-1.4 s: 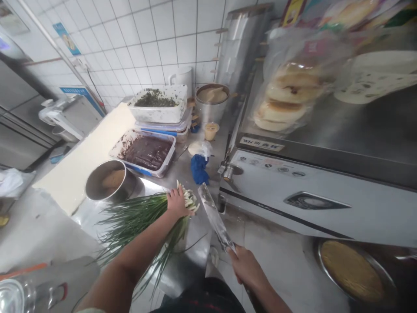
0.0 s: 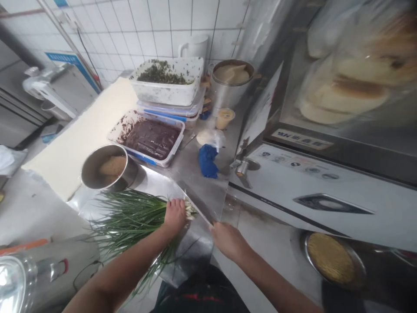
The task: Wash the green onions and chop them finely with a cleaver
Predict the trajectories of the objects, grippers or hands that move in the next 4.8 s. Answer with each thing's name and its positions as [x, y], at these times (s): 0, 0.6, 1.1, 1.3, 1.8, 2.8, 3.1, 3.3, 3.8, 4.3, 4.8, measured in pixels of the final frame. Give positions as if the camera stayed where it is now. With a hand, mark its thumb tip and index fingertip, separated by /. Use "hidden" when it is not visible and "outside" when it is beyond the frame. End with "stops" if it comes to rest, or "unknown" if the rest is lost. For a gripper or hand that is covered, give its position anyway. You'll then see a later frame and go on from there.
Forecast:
cleaver with wooden handle: [199, 211] [200, 212] [196, 201] [198, 207] [195, 208] [193, 206] [184, 194] [190, 199] [187, 197] [191, 207] [189, 198]
right hand: [212, 227]/[212, 232] [217, 233]/[219, 240] [204, 220]/[206, 235] [214, 232]/[214, 238] [207, 227]/[209, 232] [204, 221]/[209, 230] [194, 210]/[198, 218] [204, 216]/[211, 224] [199, 215]/[203, 224] [207, 228]/[211, 236] [200, 218]/[205, 227]

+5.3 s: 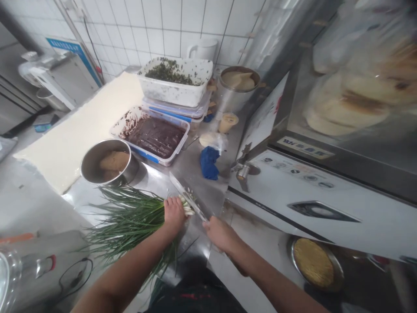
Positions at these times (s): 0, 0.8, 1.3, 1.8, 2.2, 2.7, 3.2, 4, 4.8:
cleaver with wooden handle: [192, 203] [177, 190] [185, 197] [181, 191] [186, 198] [179, 197] [182, 190] [179, 188] [174, 186]
right hand: [204, 222]/[207, 230] [186, 201]/[186, 198] [196, 209]/[196, 205] [189, 203]/[188, 196] [199, 215]/[197, 206] [199, 217]/[191, 207] [192, 205]/[191, 195] [188, 203]/[186, 193] [184, 199]/[182, 192]

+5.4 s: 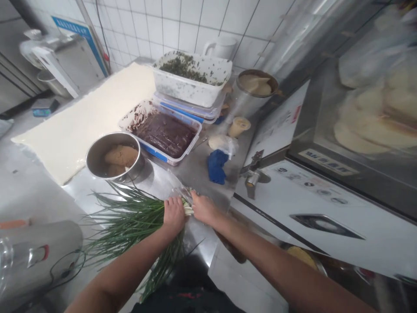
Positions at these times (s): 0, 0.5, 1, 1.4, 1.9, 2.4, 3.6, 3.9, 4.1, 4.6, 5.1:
cleaver with wooden handle: [184, 192] [192, 194] [190, 202] [192, 196] [196, 202] [195, 201] [180, 193] [184, 190] [190, 199] [183, 193] [188, 198]
bunch of green onions: [143, 219] [140, 224] [142, 222] [142, 223] [143, 223] [143, 222] [141, 224] [140, 227] [140, 225] [141, 223] [134, 223]
left hand: [188, 213]/[181, 203] [188, 221]/[177, 200] [187, 217]/[179, 205] [187, 218]/[179, 205] [188, 217]/[180, 205] [188, 216]/[179, 203] [187, 217]/[179, 205] [187, 217]/[178, 205] [187, 218]/[178, 205] [187, 216]/[179, 205] [182, 211]/[170, 193]
right hand: [197, 210]/[193, 198] [202, 214]/[203, 202] [202, 222]/[198, 209] [201, 212]/[202, 201] [205, 224]/[203, 211] [206, 224]/[205, 210] [192, 207]/[188, 198] [193, 205]/[193, 195] [203, 221]/[202, 207] [194, 212]/[193, 200] [197, 219]/[197, 205]

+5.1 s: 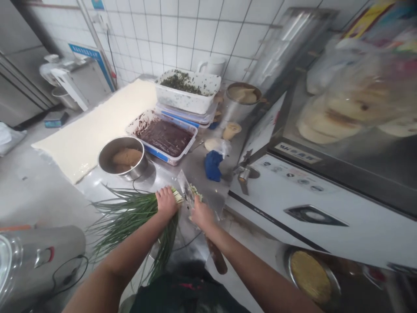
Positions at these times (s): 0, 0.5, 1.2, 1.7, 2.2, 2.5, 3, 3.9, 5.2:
cleaver with wooden handle: [187, 191] [187, 198] [181, 190] [182, 194] [185, 185] [181, 197] [174, 190] [184, 196] [179, 191]
left hand: [182, 204]/[171, 188] [181, 210]/[171, 196] [179, 213]/[172, 199] [179, 216]/[173, 201] [179, 215]/[173, 201] [179, 214]/[172, 202] [179, 213]/[173, 202] [180, 209]/[172, 200] [179, 207]/[172, 200]
right hand: [195, 210]/[195, 198] [197, 215]/[195, 202] [189, 205]/[189, 195] [191, 207]/[188, 196] [189, 198]/[192, 190] [192, 212]/[191, 201] [181, 201]/[179, 192] [196, 214]/[194, 202] [187, 206]/[187, 196]

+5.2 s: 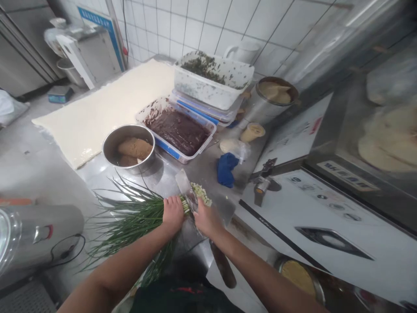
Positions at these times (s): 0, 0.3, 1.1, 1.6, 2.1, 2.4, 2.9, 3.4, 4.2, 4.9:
cleaver with wooden handle: [189, 193] [183, 187] [185, 193] [196, 193] [181, 191] [186, 185] [192, 202] [186, 192] [187, 198] [190, 191]
left hand: [186, 210]/[179, 201] [184, 208]/[179, 199] [185, 217]/[178, 202] [186, 218]/[177, 203] [183, 212]/[178, 202] [186, 218]/[177, 197] [186, 220]/[176, 200] [184, 220]/[176, 204] [184, 219]/[177, 203] [184, 226]/[173, 197]
right hand: [196, 212]/[197, 200] [191, 205]/[191, 195] [193, 207]/[191, 194] [201, 216]/[204, 203] [189, 208]/[187, 197] [192, 202]/[194, 193] [201, 226]/[200, 211] [192, 207]/[193, 197] [201, 220]/[198, 206] [196, 210]/[198, 198]

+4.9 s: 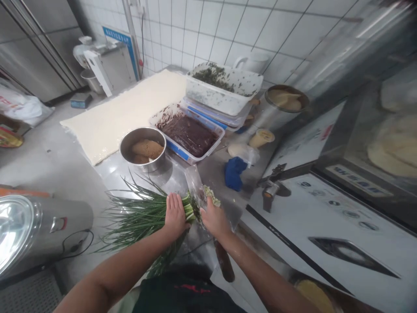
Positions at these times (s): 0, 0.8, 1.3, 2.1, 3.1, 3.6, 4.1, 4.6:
cleaver with wooden handle: [198, 190] [193, 188] [191, 198] [193, 199] [192, 202] [184, 196] [188, 200] [195, 216]
bunch of green onions: [149, 217] [149, 218] [148, 217] [148, 217] [147, 220] [148, 219] [144, 224] [145, 227]
left hand: [191, 224]/[181, 196] [190, 218]/[182, 203] [190, 218]/[182, 202] [190, 217]/[182, 202] [189, 218]/[180, 202] [187, 216]/[181, 204] [192, 234]/[180, 206] [193, 237]/[181, 207]
right hand: [203, 208]/[206, 198] [198, 204]/[200, 196] [199, 212]/[197, 200] [204, 213]/[200, 203] [201, 220]/[199, 208] [191, 218]/[191, 201] [195, 218]/[194, 203] [200, 233]/[195, 219]

